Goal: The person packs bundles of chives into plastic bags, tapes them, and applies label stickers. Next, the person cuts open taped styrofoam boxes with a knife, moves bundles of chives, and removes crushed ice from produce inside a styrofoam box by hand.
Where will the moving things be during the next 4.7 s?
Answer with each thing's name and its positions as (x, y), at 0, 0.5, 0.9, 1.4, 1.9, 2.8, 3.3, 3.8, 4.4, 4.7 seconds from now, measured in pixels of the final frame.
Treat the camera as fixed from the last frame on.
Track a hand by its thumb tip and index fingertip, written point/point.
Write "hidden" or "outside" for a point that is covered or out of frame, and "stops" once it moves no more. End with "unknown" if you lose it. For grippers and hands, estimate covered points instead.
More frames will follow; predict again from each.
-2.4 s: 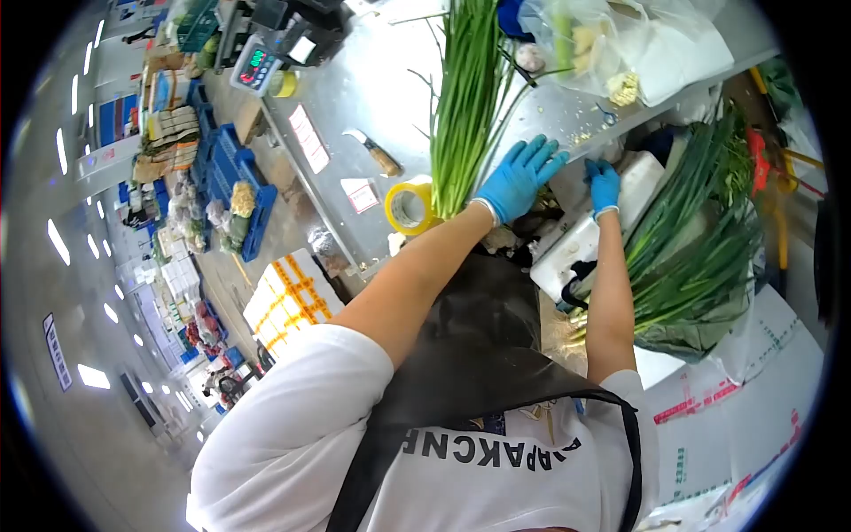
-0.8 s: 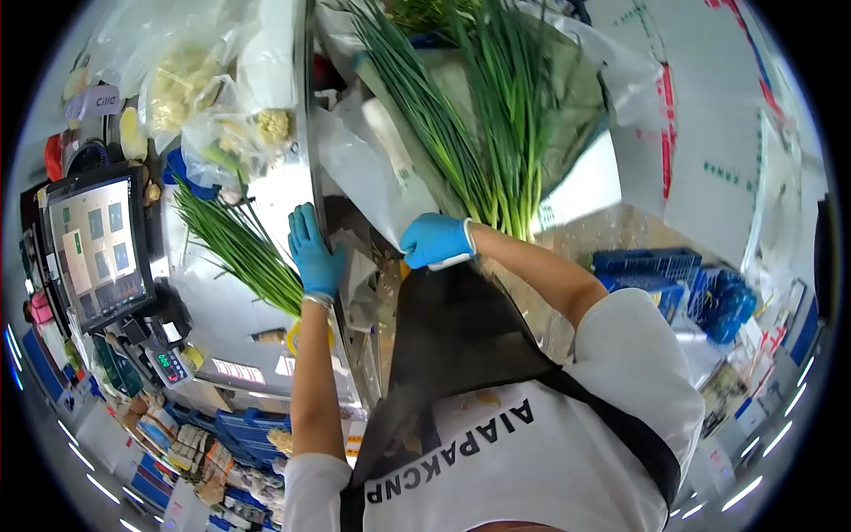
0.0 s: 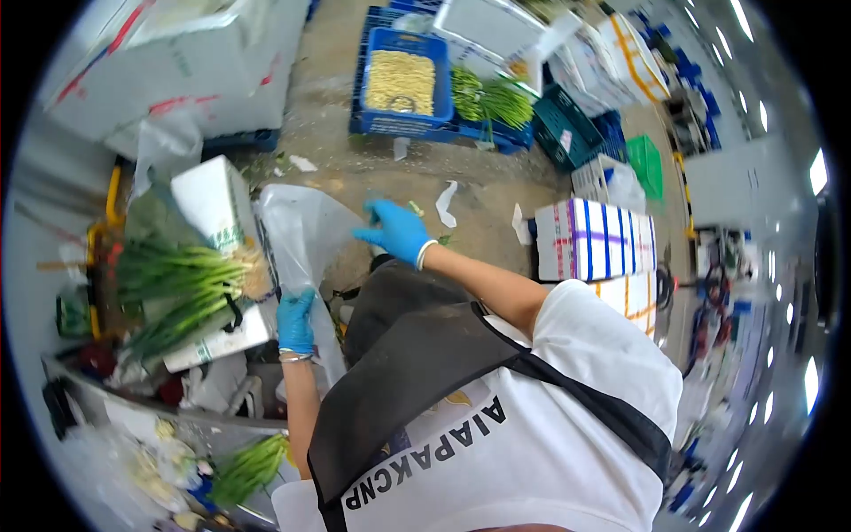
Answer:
clear plastic bag: (303, 242) (461, 202) (575, 177) (584, 168) (514, 126) hidden hidden (512, 194) (476, 242) (445, 279)
left hand: (316, 293)/(316, 298) (303, 220)/(299, 221) (563, 176)/(565, 144) (556, 156)/(550, 160) (496, 108)/(481, 100) unknown
right hand: (357, 240)/(365, 219) (542, 194)/(532, 196) (583, 181)/(575, 190) (640, 192)/(646, 187) (785, 193)/(797, 189) unknown

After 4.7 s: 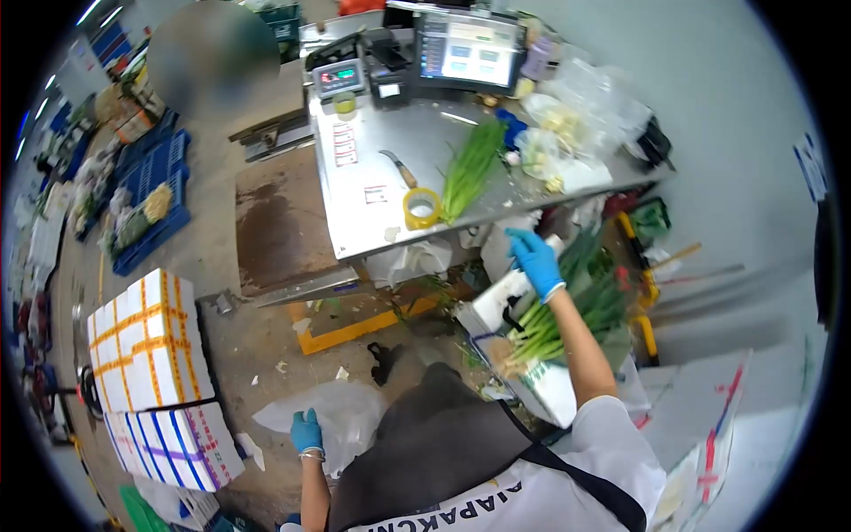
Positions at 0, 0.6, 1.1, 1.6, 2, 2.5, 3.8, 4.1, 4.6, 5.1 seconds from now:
clear plastic bag: (332, 418) (330, 441) (383, 531) outside outside outside outside outside outside outside
curved knife with wooden handle: (400, 169) (402, 170) (311, 268) (228, 443) (194, 428) (195, 440) (213, 493) (235, 496) (193, 493) (169, 489)
left hand: (311, 410)/(302, 413) (341, 513)/(349, 521) outside outside outside outside outside outside outside outside
right hand: (513, 243)/(509, 234) (399, 176)/(402, 172) (314, 269)/(309, 264) (232, 439)/(238, 442) (197, 425)/(198, 431) (191, 426)/(193, 434) (221, 495)/(222, 491) (243, 498)/(246, 494) (199, 494)/(201, 492) (175, 491)/(178, 490)

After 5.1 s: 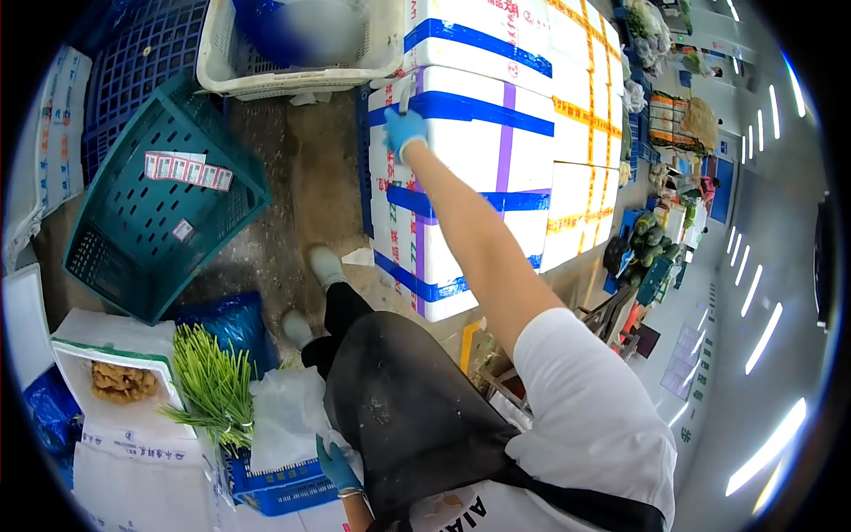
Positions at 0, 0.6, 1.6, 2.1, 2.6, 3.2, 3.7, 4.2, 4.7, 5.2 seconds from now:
clear plastic bag: (289, 418) (286, 422) (366, 343) (521, 356) (527, 361) (534, 367) (517, 388) (513, 397) (509, 400) (498, 403)
curved knife with wooden handle: (403, 101) (405, 115) (549, 273) (563, 256) (542, 256) (534, 275) (509, 301) (492, 316) (504, 319) (527, 301)
white styrofoam box with blue tape: (396, 213) (396, 213) (436, 257) (470, 214) (476, 215) (456, 206) (478, 237) (462, 238) (450, 235) (423, 209)
styrofoam lid with blue and purple tape: (487, 197) (487, 197) (471, 197) (541, 209) (549, 216) (529, 212) (494, 216) (480, 224) (467, 214) (452, 207)
left hand: (333, 445)/(319, 436) (322, 457)/(304, 445) (431, 313)/(414, 310) (521, 322)/(505, 319) (541, 332)/(519, 331) (535, 340)/(519, 335) (521, 368)/(503, 348) (519, 377)/(494, 361) (508, 377)/(489, 358) (497, 377)/(478, 358)
right hand: (387, 111)/(385, 119) (381, 124)/(379, 132) (544, 282)/(544, 274) (562, 264)/(554, 263) (544, 262)/(537, 263) (531, 281)/(525, 276) (507, 314)/(501, 311) (494, 323)/(486, 327) (506, 330)/(497, 331) (529, 305)/(520, 308)

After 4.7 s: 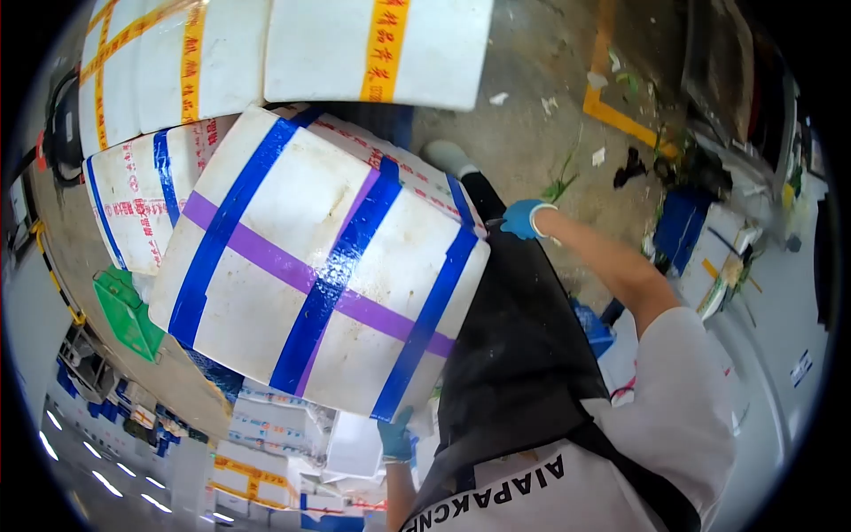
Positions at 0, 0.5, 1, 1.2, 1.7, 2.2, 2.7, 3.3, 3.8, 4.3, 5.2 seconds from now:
clear plastic bag: (423, 426) (422, 425) hidden hidden hidden (375, 386) (346, 390) (355, 380) (346, 407) (242, 335) (412, 482)
curved knife with wooden handle: (495, 222) (479, 193) (458, 187) (320, 117) (316, 131) (384, 156) (372, 78) (380, 82) (380, 82) (380, 82) hidden
white styrofoam box with blue tape: (399, 166) (353, 205) stops
styrofoam lid with blue and purple tape: (323, 273) (319, 274) (308, 281) (296, 287) (313, 323) (220, 328) (102, 228) stops
large bundle of green chives: hidden hidden hidden hidden (314, 233) (314, 233) (314, 233) (300, 289) (294, 305) (307, 397) (610, 406)
black tie strap: hidden hidden hidden hidden hidden hidden (265, 255) (263, 264) (292, 320) (314, 404) (621, 397)
left hand: (412, 410)/(399, 395) (409, 409)/(396, 395) (377, 424)/(369, 415) (365, 430)/(356, 418) (379, 458)/(368, 442) (325, 436)/(305, 435) (322, 440)/(318, 435) (397, 416)/(397, 409) (328, 417)/(326, 405) (325, 360)/(326, 342) (326, 508)/(296, 530)
right hand: (510, 230)/(510, 230) (485, 198)/(495, 193) (471, 193)/(476, 195) (337, 131)/(339, 122) (332, 130)/(339, 137) (394, 160)/(394, 170) (378, 95)/(389, 92) (270, 255)/(257, 234) (302, 329)/(316, 316) (337, 451)/(342, 450) (636, 421)/(623, 391)

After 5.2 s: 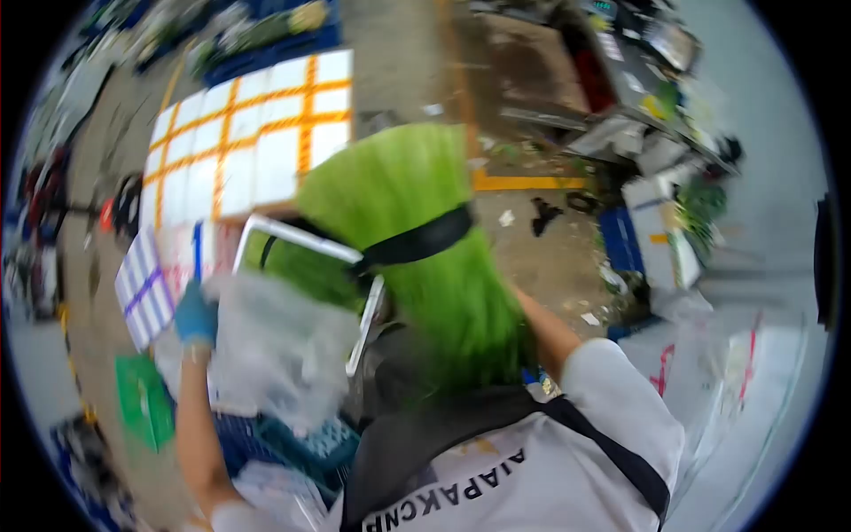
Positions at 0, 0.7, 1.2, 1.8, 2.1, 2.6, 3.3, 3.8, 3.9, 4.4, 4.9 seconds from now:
clear plastic bag: (282, 346) (449, 88) (481, 92) (520, 53) (551, 81) (526, 67) (538, 80) (532, 78) (535, 72) (536, 76) (534, 63)
large bundle of green chives: (425, 259) (581, 208) (590, 107) (576, 62) (577, 44) (568, 30) (571, 30) (564, 24) (567, 17) outside outside
black tie strap: (419, 241) (541, 246) (545, 105) (559, 77) (563, 69) (568, 60) (564, 70) (562, 77) (567, 66) (569, 57) (569, 46)
left hand: (215, 295)/(195, 272) (560, 24)/(537, 14) (528, 61)/(513, 63) (510, 51)/(511, 55) (540, 46)/(534, 42) outside (562, 63)/(564, 54) (554, 60)/(553, 49) (551, 54)/(550, 45) (557, 73)/(560, 74) (570, 49)/(566, 49)
right hand: (451, 253)/(438, 250) (528, 195)/(501, 187) (574, 135)/(557, 136) (568, 82)/(554, 86) (583, 64)/(577, 62) (582, 60)/(581, 63) (575, 78)/(574, 82) (560, 72)/(560, 77) (568, 62)/(567, 67) (582, 54)/(584, 61) (574, 41)/(574, 45)

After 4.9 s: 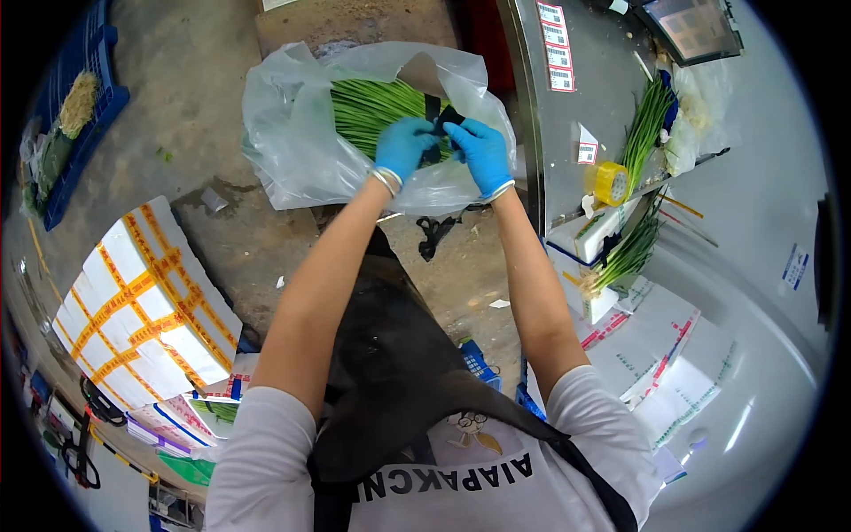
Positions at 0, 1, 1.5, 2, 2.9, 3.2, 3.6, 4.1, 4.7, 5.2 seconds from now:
large bundle of green chives: (386, 117) (386, 117) (386, 117) (404, 125) (388, 131) (388, 131) (388, 131) (388, 131) (388, 131) (405, 137)
black tie strap: (437, 122) (429, 108) (424, 100) (448, 182) (409, 166) (363, 232) (486, 276) (688, 270) hidden hidden
left hand: (437, 140)/(430, 130) (392, 112)/(393, 115) (423, 93)/(425, 94) (396, 182)/(400, 133) (385, 229)/(391, 231) (351, 248)/(353, 242) (541, 292)/(538, 281) (551, 240)/(538, 201) (424, 241)/(416, 204) (419, 242)/(424, 238)
right hand: (448, 130)/(449, 132) (470, 99)/(465, 91) (406, 157)/(411, 161) (438, 218)/(433, 216) (452, 165)/(448, 126) (497, 88)/(495, 83) (482, 267)/(490, 214) (696, 281)/(697, 271) (434, 211)/(432, 201) (435, 171)/(456, 123)

